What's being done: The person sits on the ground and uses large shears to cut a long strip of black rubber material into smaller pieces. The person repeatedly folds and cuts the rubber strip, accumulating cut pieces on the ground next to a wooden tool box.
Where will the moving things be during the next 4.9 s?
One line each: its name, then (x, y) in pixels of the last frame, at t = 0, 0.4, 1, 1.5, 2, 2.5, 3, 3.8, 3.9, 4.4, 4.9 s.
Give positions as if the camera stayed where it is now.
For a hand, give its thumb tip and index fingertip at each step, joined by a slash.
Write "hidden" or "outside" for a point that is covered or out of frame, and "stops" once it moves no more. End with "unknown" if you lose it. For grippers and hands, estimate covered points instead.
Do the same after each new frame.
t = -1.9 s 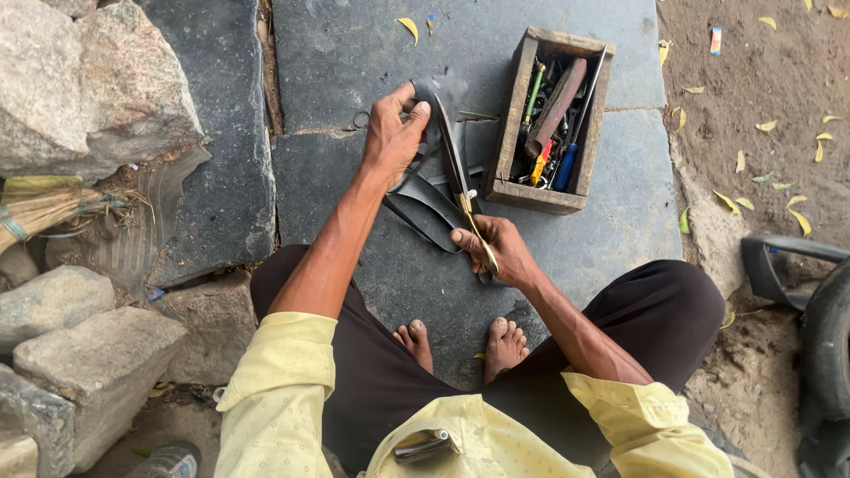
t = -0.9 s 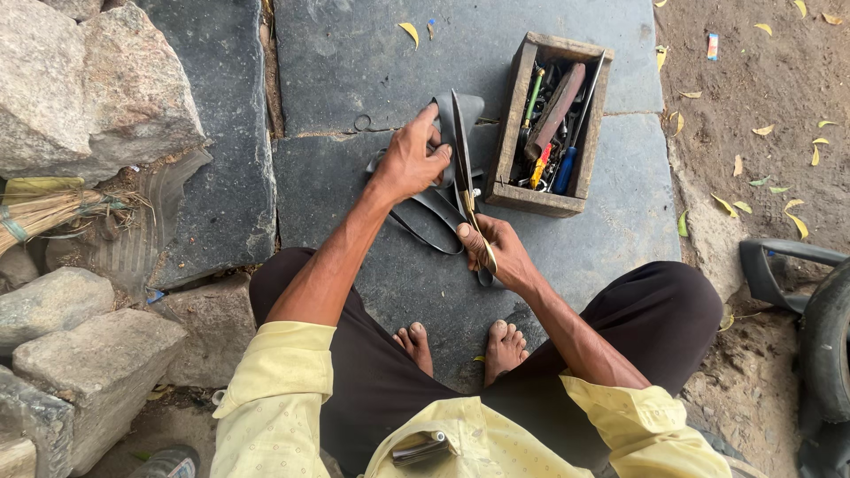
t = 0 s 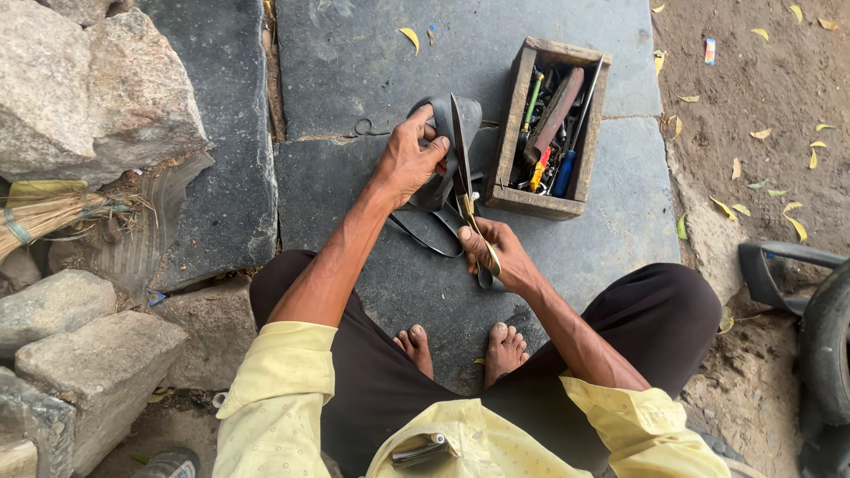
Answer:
wide black rubber strip: (448, 149) (446, 148) (437, 147) (451, 144) (460, 146) (439, 145) (459, 151) (468, 144) (464, 144) (444, 139) (462, 143)
left hand: (449, 140)/(450, 121) (446, 139)/(438, 97) (429, 114)/(437, 105) (451, 142)/(443, 105) (457, 159)/(438, 111) (429, 105)/(437, 87) (452, 133)/(442, 98) (464, 158)/(451, 113) (462, 160)/(451, 115) (434, 123)/(427, 85) (457, 142)/(450, 99)

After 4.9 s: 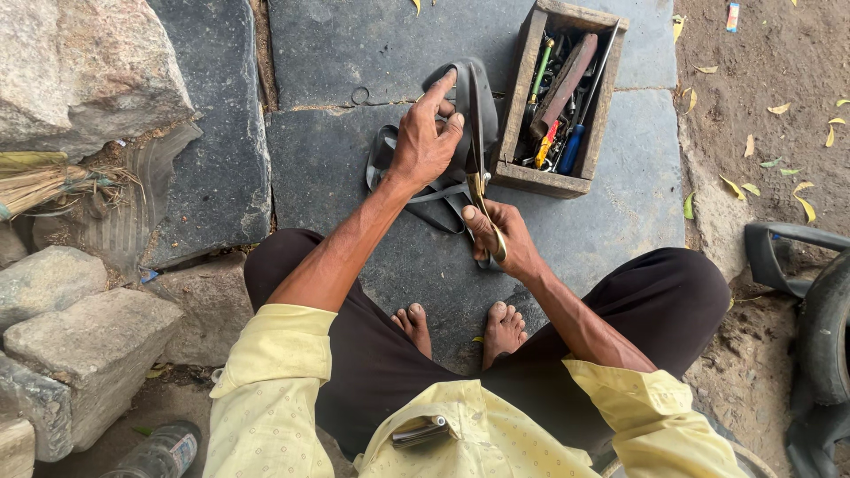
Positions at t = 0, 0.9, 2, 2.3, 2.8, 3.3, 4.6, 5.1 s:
large brass-handled shears: (478, 177) (475, 181) (469, 188) (474, 185) (469, 190) (471, 187) (492, 167) (504, 158)
wide black rubber strip: (465, 119) (465, 109) (443, 113) (458, 130) (443, 124) (454, 139) (447, 185) (445, 202)
long cut black rubber strip: hidden hidden hidden hidden hidden hidden (408, 140) (352, 129)
left hand: (460, 118)/(453, 71) (456, 98)/(450, 81) (431, 79)/(431, 95) (456, 106)/(447, 120) (438, 86)/(434, 104) (451, 105)/(440, 126) (426, 89)/(428, 93) (323, 83)/(310, 85)
right hand: (468, 210)/(477, 233) (461, 216)/(476, 232) (457, 226)/(475, 239) (463, 222)/(470, 232) (457, 226)/(473, 241) (457, 226)/(466, 233) (481, 199)/(481, 219) (492, 184)/(493, 211)

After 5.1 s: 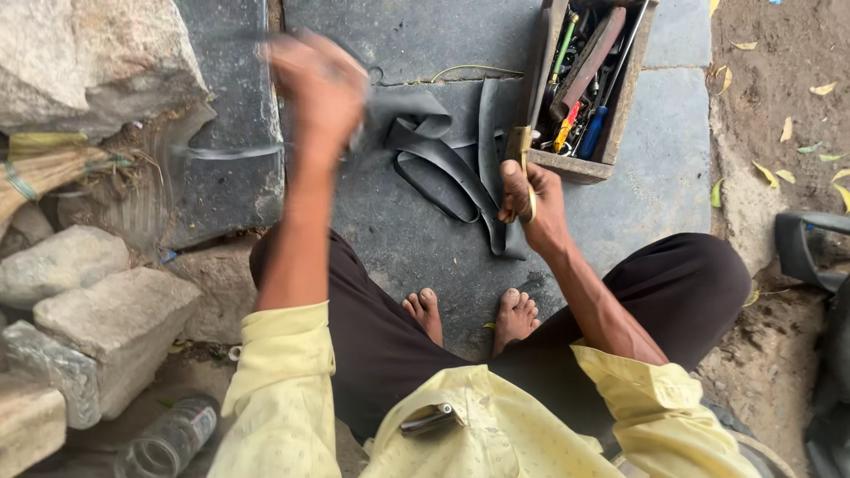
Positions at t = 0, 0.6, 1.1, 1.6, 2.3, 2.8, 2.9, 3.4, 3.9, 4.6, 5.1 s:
large brass-handled shears: (523, 137) (509, 141) (525, 138) (622, 114) (521, 140) (484, 165) (489, 163) (497, 159) (492, 162) (637, 175) (619, 245)
wide black rubber strip: (458, 173) (458, 173) (481, 190) (494, 176) (482, 129) (468, 112) (472, 113) (480, 117) (476, 118) (480, 183) (480, 182)
long cut black rubber strip: (365, 106) (347, 108) (347, 108) (347, 108) (347, 108) (347, 108) (347, 108) (347, 108) (347, 108) (369, 114) (347, 99)
left hand: (335, 58)/(322, 60) (482, 146)/(473, 154) (495, 142)/(489, 162) (499, 139)/(494, 169) (477, 91)/(485, 77) (470, 91)/(466, 53) (471, 94)/(467, 55) (486, 102)/(475, 63) (478, 98)/(469, 58) (353, 22)/(349, 35) (238, 57)/(249, 66)
right hand: (510, 164)/(510, 192) (504, 178)/(499, 175) (496, 179)/(503, 165) (544, 149)/(543, 158) (497, 179)/(499, 193) (484, 211)/(481, 223) (481, 209)/(482, 222) (480, 200)/(483, 218) (483, 202)/(487, 224) (623, 185)/(630, 206) (491, 183)/(521, 167)

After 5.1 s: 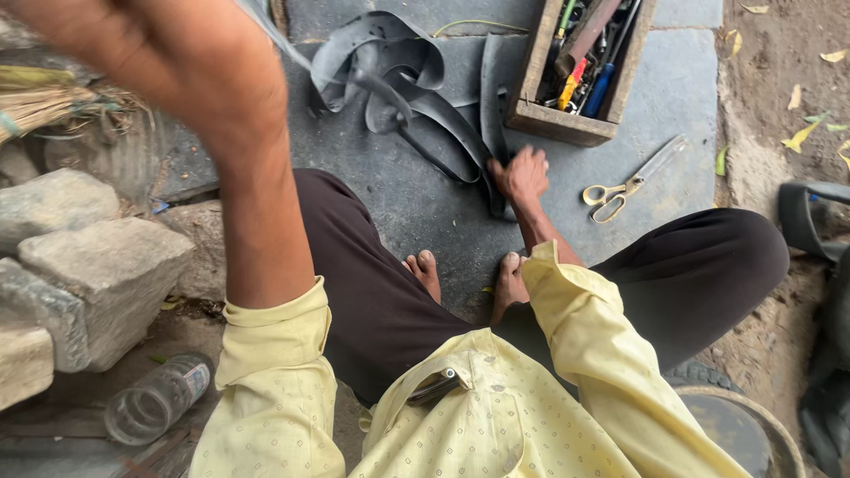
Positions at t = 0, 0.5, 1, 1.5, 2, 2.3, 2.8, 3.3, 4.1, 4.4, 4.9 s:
large brass-handled shears: (631, 185) (631, 185) (631, 185) (631, 185) (631, 185) (631, 185) (633, 196) (688, 124) (482, 53) (486, 57) (473, 62)
wide black rubber strip: (485, 146) (445, 121) (566, 63) (471, 74) (581, 53) (506, 47) (468, 38) (438, 3) outside outside outside
left hand: (243, 11)/(254, 21) (471, 85)/(494, 13) (553, 122)/(555, 68) outside (514, 33)/(507, 6) (479, 18)/(486, 11) (486, 13)/(485, 13) outside (463, 58)/(451, 6) (473, 77)/(468, 30) (472, 73)/(450, 9)
right hand: (493, 162)/(525, 146) (606, 43)/(570, 57) (647, 13)/outside (691, 103)/(716, 69) (667, 156)/(681, 154) (641, 204)/(650, 203) (608, 226)/(614, 226) (663, 115)/(667, 110) (486, 202)/(487, 216) (485, 194)/(489, 212) (482, 191)/(490, 213)

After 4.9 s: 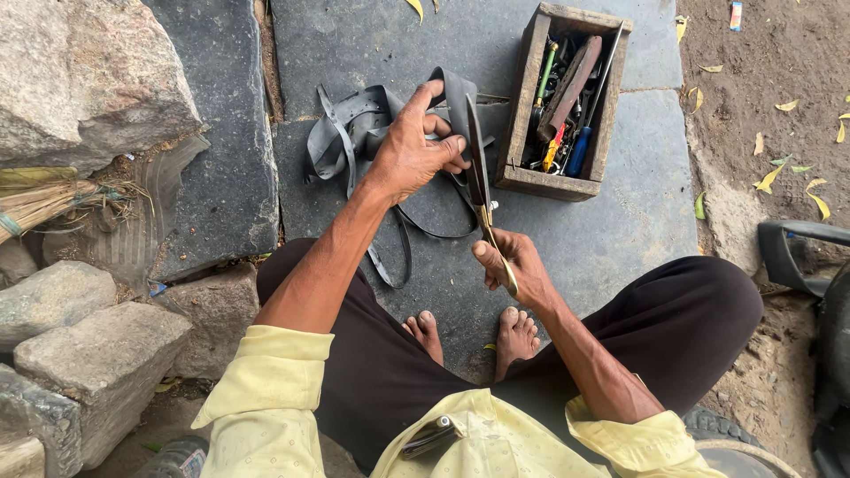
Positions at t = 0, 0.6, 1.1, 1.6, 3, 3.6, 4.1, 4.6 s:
large brass-handled shears: (483, 210) (492, 208) (466, 223) (470, 234) (513, 226) (505, 235) (463, 238) (483, 225)
wide black rubber strip: (456, 113) (454, 116) (454, 137) (448, 130) (467, 133) (461, 95) (452, 114) (463, 125)
left hand: (462, 140)/(439, 81) (470, 156)/(451, 95) (445, 114)/(426, 58) (439, 121)/(435, 117) (476, 162)/(462, 103) (450, 109)/(444, 101) (444, 114)/(439, 93) (465, 144)/(448, 99)

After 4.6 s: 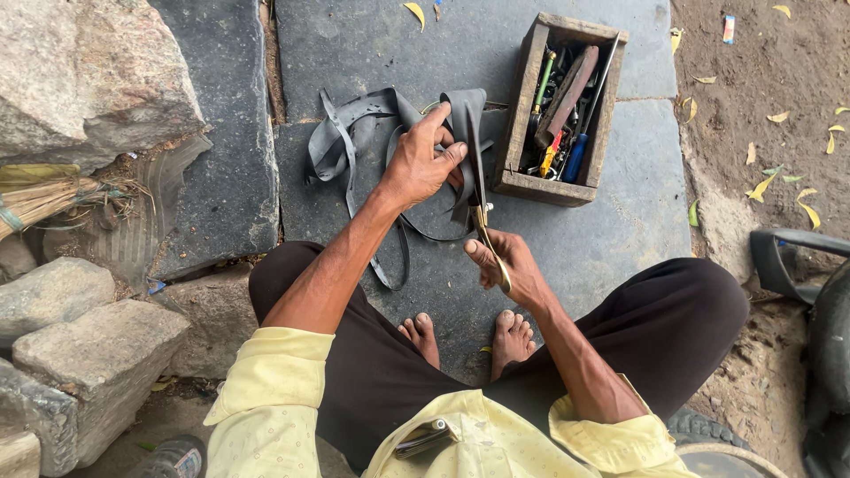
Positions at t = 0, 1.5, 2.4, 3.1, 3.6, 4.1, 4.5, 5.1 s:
wide black rubber strip: (462, 126) (461, 111) (463, 119) (472, 132) (456, 115) (450, 103) (461, 119) (467, 122)
left hand: (464, 145)/(448, 101) (449, 114)/(455, 97) (462, 140)/(463, 110) (460, 118)/(469, 137) (437, 98)/(439, 115) (447, 114)/(430, 79) (452, 133)/(443, 92) (462, 155)/(440, 99)

